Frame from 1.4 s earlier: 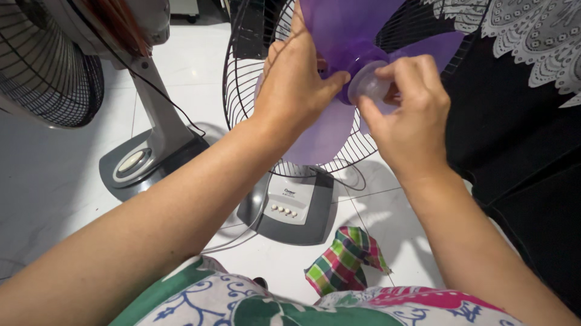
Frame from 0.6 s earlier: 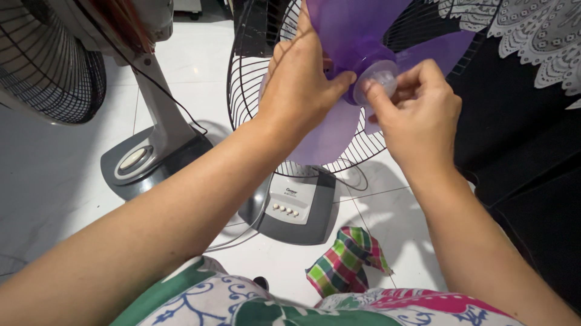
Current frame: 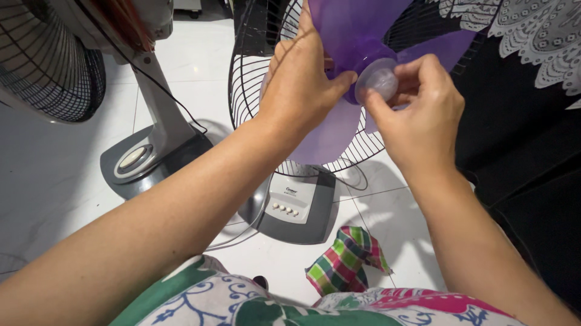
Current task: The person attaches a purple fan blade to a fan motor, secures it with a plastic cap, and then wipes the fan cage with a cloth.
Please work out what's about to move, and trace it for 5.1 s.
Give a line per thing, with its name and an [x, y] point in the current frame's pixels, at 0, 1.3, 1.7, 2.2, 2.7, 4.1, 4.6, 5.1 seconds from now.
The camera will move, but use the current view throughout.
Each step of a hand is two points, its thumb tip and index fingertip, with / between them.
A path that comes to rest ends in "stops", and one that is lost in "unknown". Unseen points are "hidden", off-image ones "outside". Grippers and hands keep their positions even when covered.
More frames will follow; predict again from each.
left hand: [350, 80]/outside [352, 82]/[311, 1] [352, 82]/[317, 18] [352, 81]/[315, 11] [351, 82]/[319, 12] [352, 74]/[319, 16] [353, 72]/[326, 29] [353, 72]/[323, 25]
right hand: [369, 87]/[397, 77] [362, 96]/[398, 70] [364, 92]/[403, 79] [376, 70]/[392, 96] [376, 77]/[396, 90] [360, 89]/[402, 68] [367, 99]/[393, 68] [362, 86]/[398, 63]

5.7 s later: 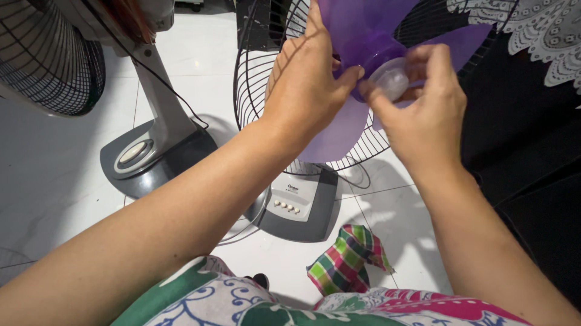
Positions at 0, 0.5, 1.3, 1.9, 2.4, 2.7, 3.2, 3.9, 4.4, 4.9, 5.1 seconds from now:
left hand: [360, 72]/outside [360, 70]/outside [361, 71]/[331, 12] [363, 68]/[332, 10] [361, 68]/[326, 4] [359, 69]/outside [359, 71]/outside [360, 67]/outside [360, 65]/outside [361, 64]/[328, 1] [362, 62]/outside
right hand: [366, 93]/[408, 62] [369, 92]/[413, 61] [372, 94]/[399, 52] [368, 90]/[405, 56] [381, 88]/[402, 61] [378, 98]/[392, 72] [388, 91]/[405, 74] [380, 94]/[383, 80] [378, 97]/[380, 83] [387, 92]/[399, 70] [374, 99]/[383, 82]

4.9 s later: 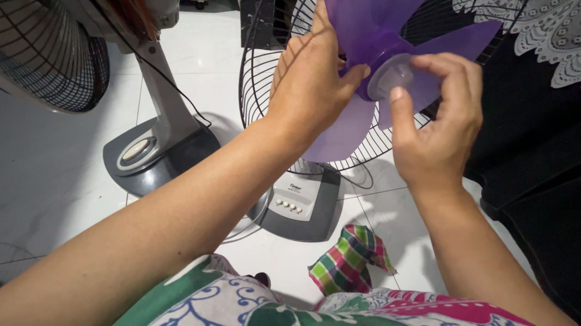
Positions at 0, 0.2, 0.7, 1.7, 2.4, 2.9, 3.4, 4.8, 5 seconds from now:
left hand: [367, 68]/[336, 4] [368, 66]/outside [367, 71]/outside [369, 70]/outside [370, 68]/outside [369, 68]/[336, 1] [367, 71]/outside [368, 70]/outside [366, 71]/outside
right hand: [392, 96]/[404, 75] [378, 103]/[389, 87] [391, 91]/[412, 55] [385, 96]/[399, 65] [384, 97]/[399, 54] [393, 93]/[413, 54] [402, 90]/[412, 58] [384, 88]/[402, 73] [384, 92]/[402, 72]

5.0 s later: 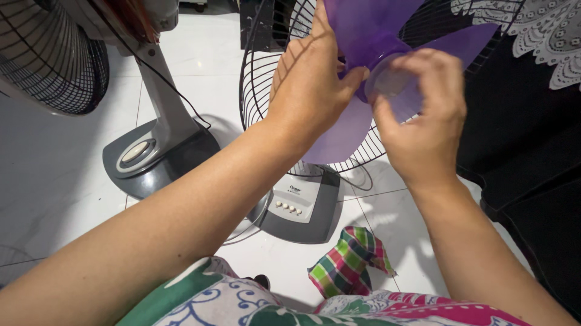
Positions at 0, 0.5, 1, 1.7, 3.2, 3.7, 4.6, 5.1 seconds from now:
translucent plastic blade cap: [389, 78] [387, 78] [389, 76] [390, 76] [389, 77] [388, 78] [420, 92] [420, 92]
purple three-wing fan blade: [381, 68] [380, 68] [381, 66] [380, 66] [382, 69] [380, 70] [389, 73] [403, 81]
left hand: [365, 70]/outside [364, 70]/[330, 2] [363, 70]/outside [363, 72]/outside [362, 67]/[334, 18] [360, 66]/[335, 16] [330, 96]/[318, 59] [327, 12]/outside
right hand: [383, 91]/[401, 71] [384, 87]/[412, 71] [382, 93]/[411, 72] [387, 81]/[411, 69] [384, 83]/[410, 72] [383, 85]/[401, 82] [449, 95]/[469, 32] [396, 196]/[381, 183]

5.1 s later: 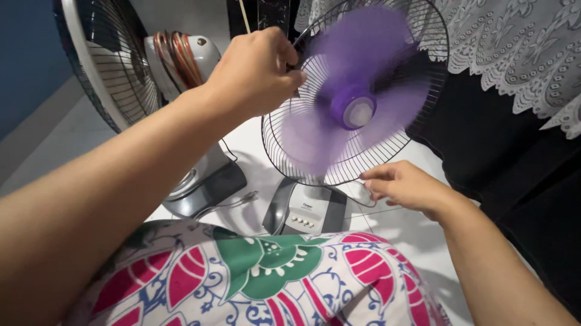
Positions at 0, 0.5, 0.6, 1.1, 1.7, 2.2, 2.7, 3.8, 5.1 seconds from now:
left hand: [299, 78]/[286, 60] [307, 91]/[290, 22] [302, 101]/[286, 32] [283, 110]/[280, 44] [284, 117]/[284, 52] [297, 101]/[287, 55] [300, 93]/[290, 54] [295, 97]/[288, 56] [290, 102]/[281, 55]
right hand: [367, 183]/[360, 178] [382, 146]/[378, 135] [384, 142]/[382, 131] [377, 144]/[385, 125] [384, 125]/[407, 82] [396, 117]/[393, 75] [388, 147]/[411, 114] [383, 193]/[374, 192] [389, 138]/[397, 113]

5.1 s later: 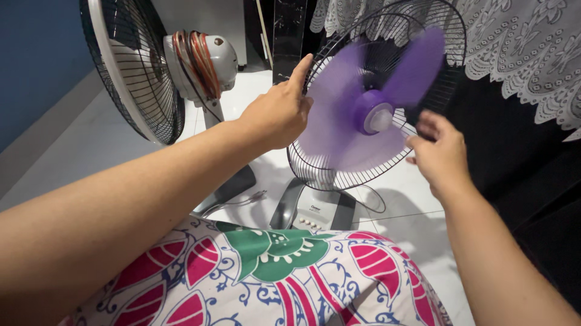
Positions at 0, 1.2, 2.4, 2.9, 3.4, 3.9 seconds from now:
translucent plastic blade cap: [379, 119] [379, 119] [379, 119] [376, 118] [372, 113] [365, 107]
purple three-wing fan blade: [372, 111] [372, 108] [374, 109] [370, 111] [368, 106] [361, 100]
gray desk fan with black rear cage: [335, 169] [335, 169] [335, 169] [335, 168] [330, 162] [323, 158]
left hand: [310, 100]/[303, 54] [303, 105]/[302, 49] [302, 114]/[304, 48] [287, 144]/[283, 94] [281, 130]/[283, 89] [279, 122]/[281, 89]
right hand: [407, 140]/[416, 116] [374, 208]/[365, 196] [366, 193]/[362, 179] [357, 187]/[351, 187] [354, 177]/[351, 176] [341, 166]/[339, 169]

